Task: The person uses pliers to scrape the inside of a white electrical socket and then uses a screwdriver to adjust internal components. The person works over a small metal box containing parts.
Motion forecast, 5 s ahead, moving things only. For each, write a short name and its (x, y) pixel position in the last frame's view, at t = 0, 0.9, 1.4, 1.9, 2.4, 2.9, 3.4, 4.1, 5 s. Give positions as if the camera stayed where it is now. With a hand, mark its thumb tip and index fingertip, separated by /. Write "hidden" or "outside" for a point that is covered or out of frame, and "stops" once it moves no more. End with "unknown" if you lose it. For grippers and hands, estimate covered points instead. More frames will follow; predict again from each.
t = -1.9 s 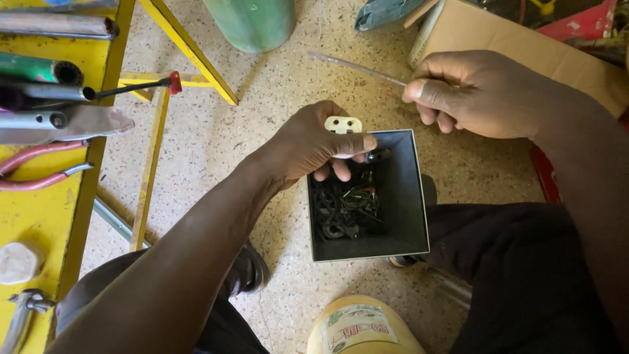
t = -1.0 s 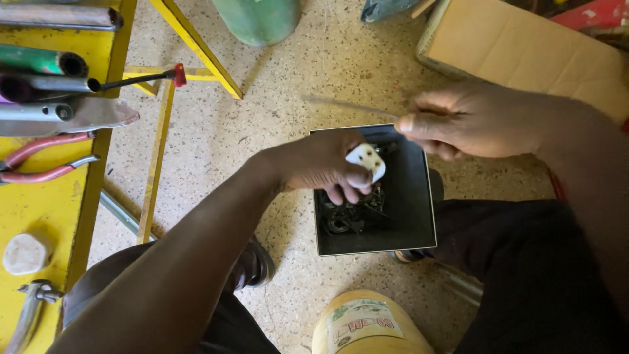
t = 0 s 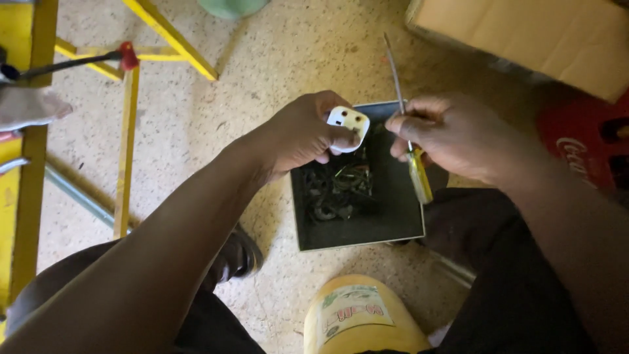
white electrical plug body: (348, 127) (354, 151) (363, 171) (360, 169) (367, 170) (369, 166) (373, 165) (376, 148) (380, 143)
yellow-handled flat screwdriver: (405, 118) (414, 132) (412, 143) (415, 138) (420, 134) (423, 135) (424, 133) (431, 119) (433, 119)
left hand: (353, 143)/(358, 126) (360, 163)/(357, 151) (352, 165)/(369, 170) (364, 151)/(366, 164) (360, 176)/(376, 161) (355, 171)/(374, 160) (355, 170)/(375, 155) (358, 162)/(385, 133) (368, 147)/(368, 149)
right hand: (397, 126)/(387, 135) (383, 150)/(386, 167) (377, 169)/(377, 171) (382, 155)/(375, 166) (387, 160)/(383, 162) (391, 162)/(380, 154) (392, 151)/(386, 154) (394, 130)/(393, 145) (389, 135)/(395, 144)

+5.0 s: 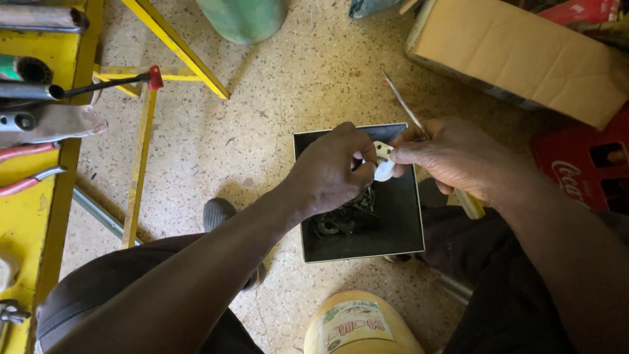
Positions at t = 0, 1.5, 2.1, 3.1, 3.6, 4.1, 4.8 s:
white electrical plug body: (381, 161) (337, 124) (341, 117) (275, 70) (273, 67) (282, 72) (289, 76)
yellow-handled flat screwdriver: (430, 142) (427, 137) (408, 103) (413, 88) (391, 111) (394, 110) (402, 113)
left hand: (370, 165)/(371, 167) (309, 74)/(364, 114) (338, 84)/(355, 84) (251, 41)/(282, 27) (259, 46)/(277, 32) (269, 45)/(294, 42) (276, 49)/(301, 50)
right hand: (390, 155)/(396, 163) (416, 121)/(392, 112) (405, 129)/(393, 94) (447, 111)/(430, 78) (416, 118)/(394, 108) (421, 116)/(397, 107) (433, 115)/(405, 107)

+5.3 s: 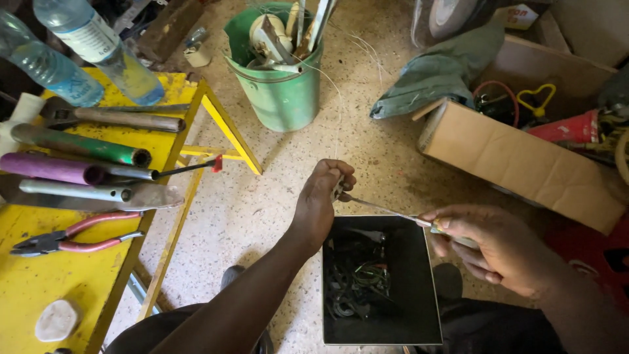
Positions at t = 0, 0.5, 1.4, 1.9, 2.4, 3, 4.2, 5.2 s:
white electrical plug body: (337, 188) (336, 191) (337, 194) (354, 218) (351, 215) (348, 204) (363, 219) (378, 240)
yellow-handled flat screwdriver: (419, 220) (411, 225) (405, 227) (431, 244) (433, 223) (426, 186) (452, 226) (402, 236)
left hand: (334, 176)/(349, 174) (331, 178)/(345, 176) (329, 162)/(348, 184) (354, 177)/(372, 207) (349, 172)/(367, 202) (345, 187)/(361, 188) (369, 200)/(374, 207) (385, 197)/(398, 226)
right hand: (446, 227)/(422, 227) (425, 227)/(410, 230) (412, 244)/(408, 226) (439, 244)/(459, 267) (440, 226)/(442, 240) (436, 214)/(427, 199) (460, 186)/(456, 199) (377, 239)/(380, 251)

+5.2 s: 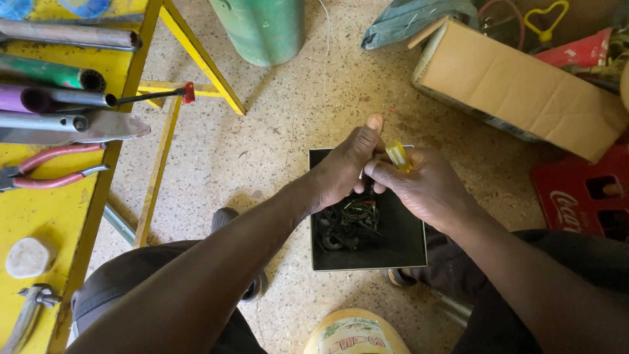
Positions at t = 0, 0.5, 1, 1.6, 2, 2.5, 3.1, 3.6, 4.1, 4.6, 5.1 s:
white electrical plug body: (366, 167) (365, 163) (370, 171) (397, 152) (394, 154) (396, 153) (395, 152) (388, 157) (385, 159) (388, 157) (397, 155)
yellow-handled flat screwdriver: (391, 162) (444, 153) (429, 161) (459, 158) (456, 160) (455, 159) (452, 157) (446, 160) (437, 163) (444, 160) (449, 154)
left hand: (374, 116)/(388, 153) (349, 98)/(397, 165) (378, 116)/(394, 167) (388, 156)/(390, 157) (386, 158)/(388, 159) (388, 156)/(387, 153) (387, 157)/(385, 152) (380, 159)/(378, 157) (382, 159)/(372, 156) (384, 155)/(379, 160) (383, 170)/(385, 152)
right hand: (365, 167)/(368, 179) (405, 155)/(406, 159) (383, 174)/(385, 167) (411, 147)/(417, 153) (408, 149)/(416, 156) (415, 153)/(417, 145) (409, 148)/(413, 141) (401, 154)/(408, 146) (399, 165)/(406, 155) (399, 152)/(407, 154) (404, 145)/(401, 141)

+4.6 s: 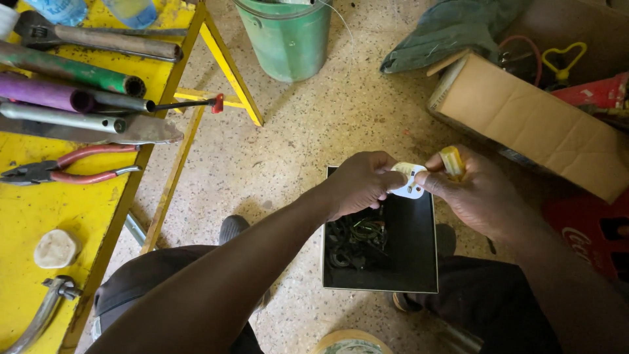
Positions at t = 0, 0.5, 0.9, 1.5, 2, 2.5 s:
white electrical plug body: (408, 181) (416, 180) (406, 173) (406, 167) (409, 163) (400, 161)
left hand: (405, 179)/(399, 184) (403, 194)/(404, 176) (396, 168)/(401, 170) (401, 163)/(402, 166) (396, 160)/(403, 165) (394, 153)/(401, 158)
right hand: (420, 177)/(427, 180) (425, 171)/(421, 167) (420, 175)/(420, 170) (417, 173)/(421, 172) (418, 174)/(428, 173) (417, 174)/(419, 174)

